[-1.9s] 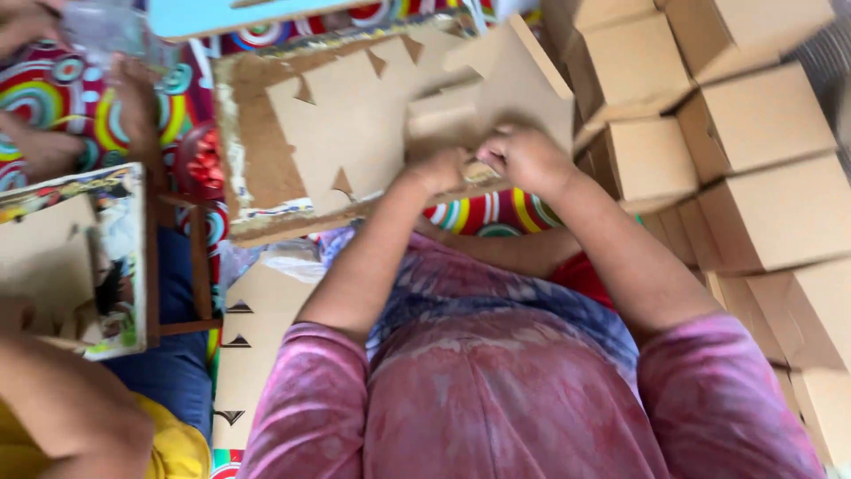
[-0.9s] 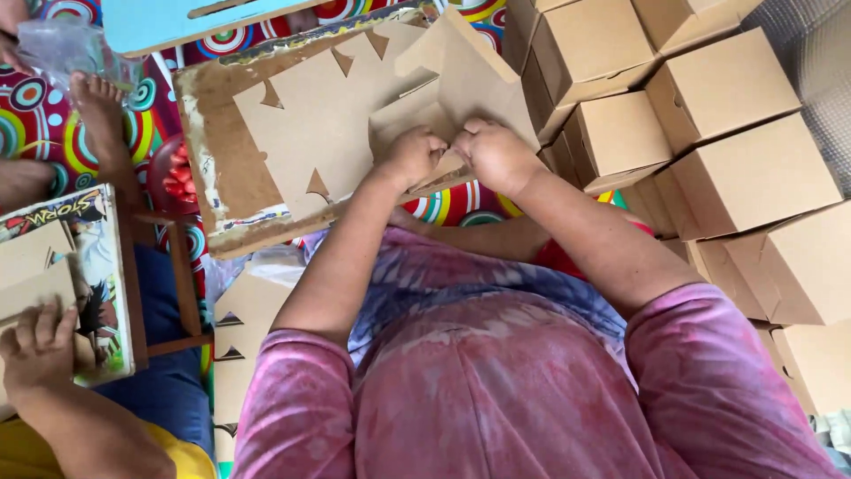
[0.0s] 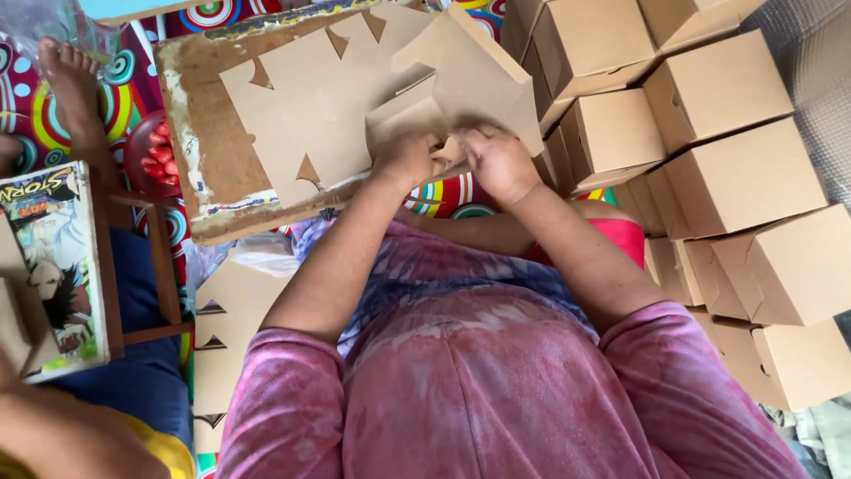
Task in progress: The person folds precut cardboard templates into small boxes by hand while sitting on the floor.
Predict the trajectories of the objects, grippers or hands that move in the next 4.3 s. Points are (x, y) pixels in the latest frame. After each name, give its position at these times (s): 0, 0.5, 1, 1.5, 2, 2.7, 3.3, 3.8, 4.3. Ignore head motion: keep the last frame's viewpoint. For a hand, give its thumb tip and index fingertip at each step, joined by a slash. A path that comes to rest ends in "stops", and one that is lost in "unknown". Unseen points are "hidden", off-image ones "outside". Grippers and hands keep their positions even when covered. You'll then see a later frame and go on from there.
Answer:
brown cardboard box: (441, 104) (444, 91) (453, 88) (444, 97) (451, 106) (448, 107) stops
left hand: (449, 163)/(442, 146) (429, 129)/(429, 135) (391, 180)/(394, 150) (405, 153)/(392, 156) (407, 158)/(388, 164) (412, 148)/(403, 143) (425, 160)/(417, 153) stops
right hand: (460, 144)/(453, 134) (461, 133)/(446, 125) (470, 142)/(457, 123) (463, 154)/(455, 144) (459, 156)/(457, 145) (461, 156)/(458, 146) (454, 156)/(456, 150) (454, 151)/(457, 148) (450, 157)/(456, 154)

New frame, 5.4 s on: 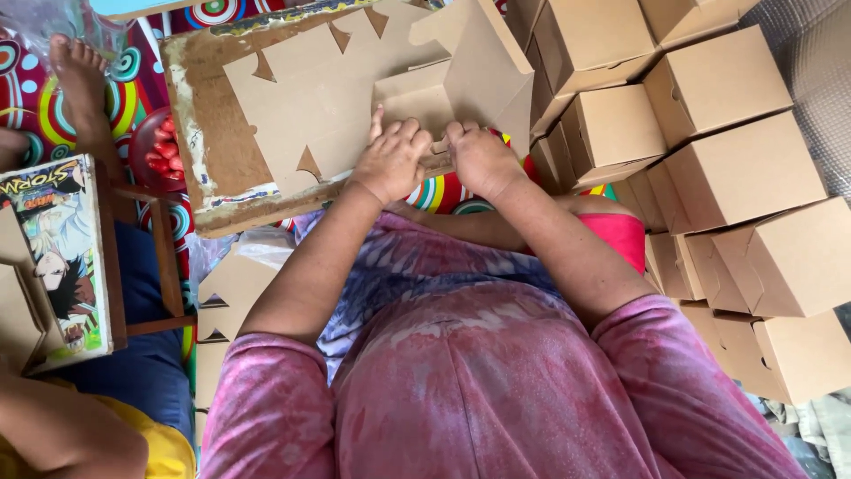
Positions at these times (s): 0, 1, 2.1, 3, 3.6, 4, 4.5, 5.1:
brown cardboard box: (447, 93) (449, 88) (443, 77) (436, 87) (434, 71) (404, 87) (422, 78) (416, 85)
left hand: (421, 168)/(420, 152) (419, 161)/(412, 156) (416, 153)/(420, 144) (416, 154)/(416, 150) (468, 121)/(452, 126) (439, 123)/(436, 143) (456, 109)/(447, 115) (468, 118)/(453, 121)
right hand: (452, 151)/(457, 145) (467, 140)/(466, 121) (441, 124)/(447, 120) (459, 142)/(455, 132) (428, 147)/(442, 155) (465, 142)/(464, 153) (445, 141)/(454, 146) (451, 142)/(455, 140)

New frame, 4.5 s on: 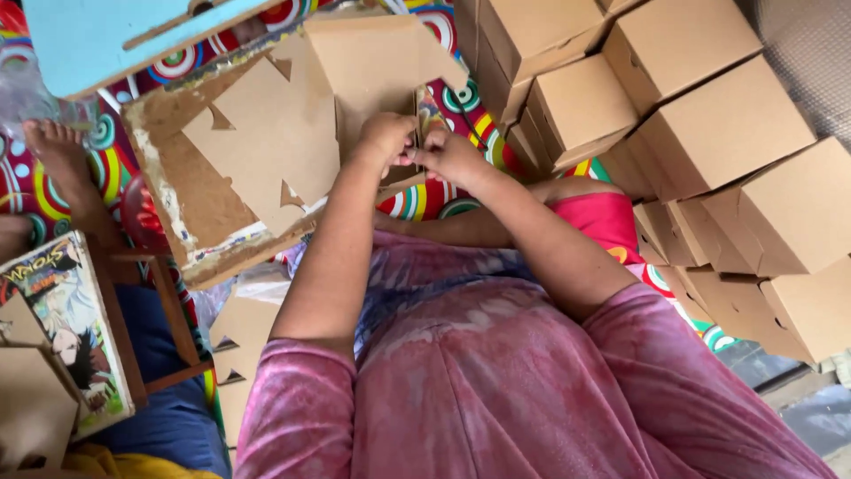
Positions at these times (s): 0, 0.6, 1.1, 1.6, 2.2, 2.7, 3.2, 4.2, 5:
brown cardboard box: (375, 96) (371, 103) (380, 99) (384, 102) (383, 102) (388, 125) (389, 130) (369, 145) (394, 158)
left hand: (416, 119)/(411, 125) (430, 126)/(418, 129) (427, 138)/(423, 140) (420, 128)/(419, 122) (419, 127)/(419, 119) (417, 122)/(423, 122) (522, 132)/(521, 127) (330, 197)/(305, 171) (397, 191)/(362, 171)
right hand: (410, 154)/(422, 156) (417, 153)/(423, 149) (445, 142)/(449, 130) (430, 123)/(443, 131) (447, 100)/(457, 105) (432, 134)/(440, 140) (409, 157)/(422, 97) (405, 160)/(399, 131) (468, 172)/(475, 143)

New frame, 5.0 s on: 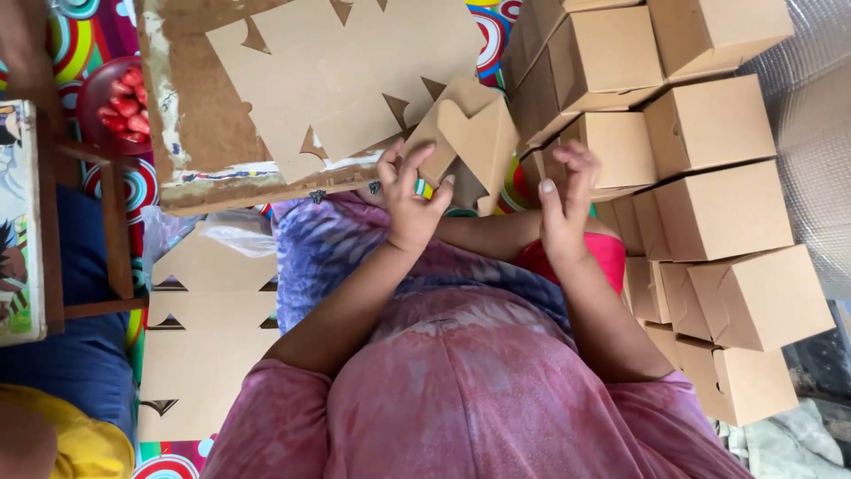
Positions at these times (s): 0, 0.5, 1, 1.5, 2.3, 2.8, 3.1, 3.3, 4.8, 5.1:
brown cardboard box: (463, 144) (495, 146) (495, 140) (501, 141) (499, 146) (466, 151) (462, 146) (458, 139) (464, 100) (468, 100)
left hand: (449, 177)/(429, 146) (486, 189)/(478, 166) (485, 176)/(479, 152) (494, 184)/(486, 161) (500, 199)/(488, 167) (465, 136)/(448, 112) (453, 120)/(444, 78) (442, 120)/(424, 70) (465, 125)/(473, 93) (470, 130)/(480, 101)
right hand: (538, 182)/(552, 156) (514, 191)/(515, 142) (528, 177)/(510, 157) (540, 175)/(521, 158) (514, 174)/(526, 151) (489, 161)/(500, 125) (481, 136)/(495, 95) (480, 137)/(501, 85) (485, 118)/(490, 99) (493, 111)/(512, 85)

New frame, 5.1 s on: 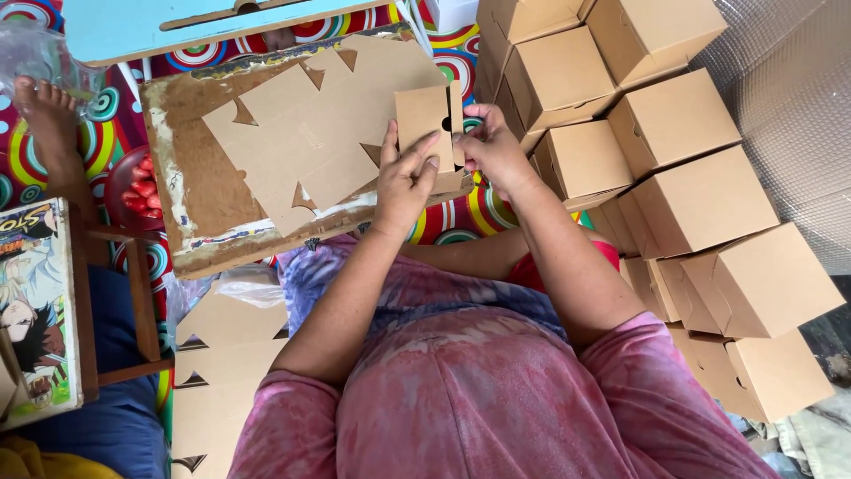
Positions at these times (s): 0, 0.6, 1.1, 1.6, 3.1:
brown cardboard box: (429, 133) (440, 139) (435, 157) (429, 158) (473, 220)
left hand: (435, 160)/(438, 133) (443, 175)/(444, 150) (437, 184)/(395, 134) (429, 179)/(401, 139) (434, 205)/(443, 198)
right hand: (456, 139)/(470, 113) (468, 110)/(471, 87) (466, 141)/(471, 115) (458, 164)/(463, 131) (519, 239)/(552, 195)

